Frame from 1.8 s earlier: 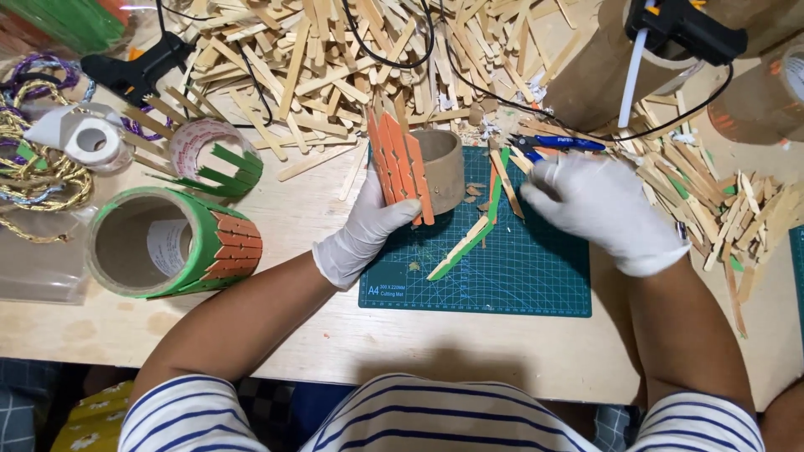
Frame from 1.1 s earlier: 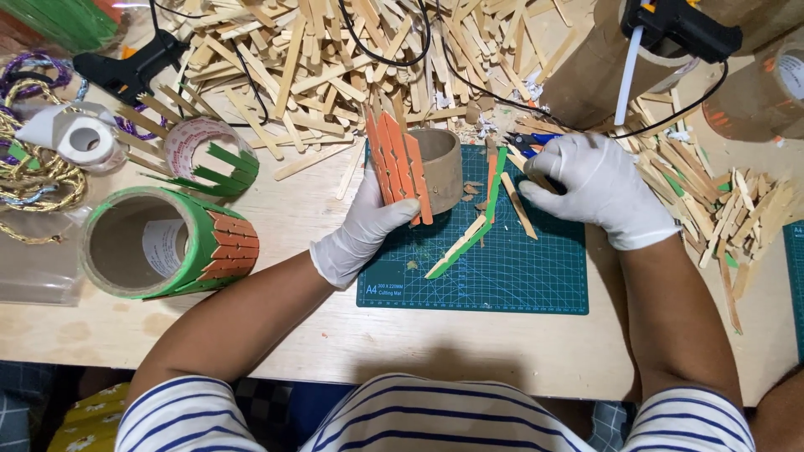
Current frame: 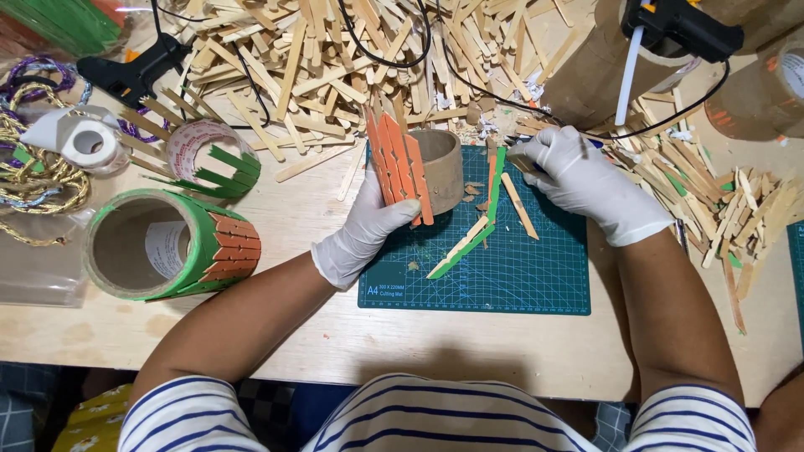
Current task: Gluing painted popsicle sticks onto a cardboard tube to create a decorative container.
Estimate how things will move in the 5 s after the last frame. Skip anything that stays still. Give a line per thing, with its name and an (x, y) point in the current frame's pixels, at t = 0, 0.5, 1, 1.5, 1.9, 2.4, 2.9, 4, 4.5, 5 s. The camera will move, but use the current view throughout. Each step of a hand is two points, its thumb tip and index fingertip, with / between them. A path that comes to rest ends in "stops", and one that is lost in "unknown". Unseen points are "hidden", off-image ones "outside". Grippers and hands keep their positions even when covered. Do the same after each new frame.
notched plain popsicle stick: (529, 167) (543, 178) (559, 191) (511, 212) (490, 256) stops
left hand: (426, 197)/(408, 145) (424, 196)/(408, 147) (429, 199)/(409, 144) (428, 203)/(408, 145) (431, 204)/(411, 145) (425, 201)/(405, 140) (417, 184)/(398, 119) (426, 188)/(420, 131) (415, 189)/(408, 135) (415, 187)/(412, 133)
right hand: (526, 176)/(519, 163) (518, 185)/(518, 179) (541, 155)/(532, 139) (526, 185)/(525, 173) (521, 228)/(495, 205) (483, 328)/(468, 295) (508, 290)/(497, 300) (512, 409)/(506, 416) (527, 389)/(529, 388) unknown

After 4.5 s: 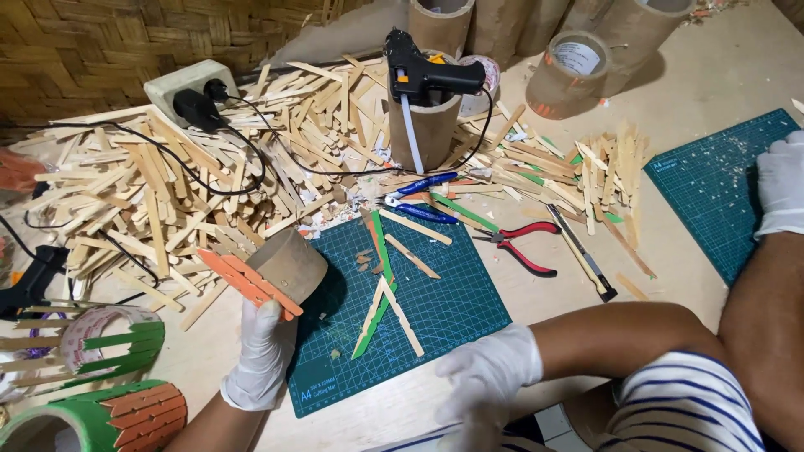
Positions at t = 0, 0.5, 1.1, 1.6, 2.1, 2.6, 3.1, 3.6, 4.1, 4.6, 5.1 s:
notched plain popsicle stick: (402, 316) (402, 316) (402, 316) (402, 316) (402, 316) (402, 316) (402, 316) (402, 316) (402, 316) (402, 316) (396, 276)
tall cardboard tube: (641, 38) (641, 38) (656, 68) (644, 80) (667, 43) (662, 21) (629, 50) stops
short cardboard tube with orange marks: (567, 74) (567, 74) (567, 74) (567, 74) (567, 74) (567, 74) (573, 90) (564, 82) (566, 75) (555, 82) (541, 90)
left hand: (271, 302)/(270, 247) (271, 300)/(272, 245) (271, 300)/(267, 246) (271, 302)/(268, 249) (271, 303)/(269, 249) (273, 302)/(268, 248) (272, 303)/(271, 249) (269, 302)/(269, 246) (267, 301)/(267, 244) (297, 291)/(277, 249) (278, 290)/(269, 287)

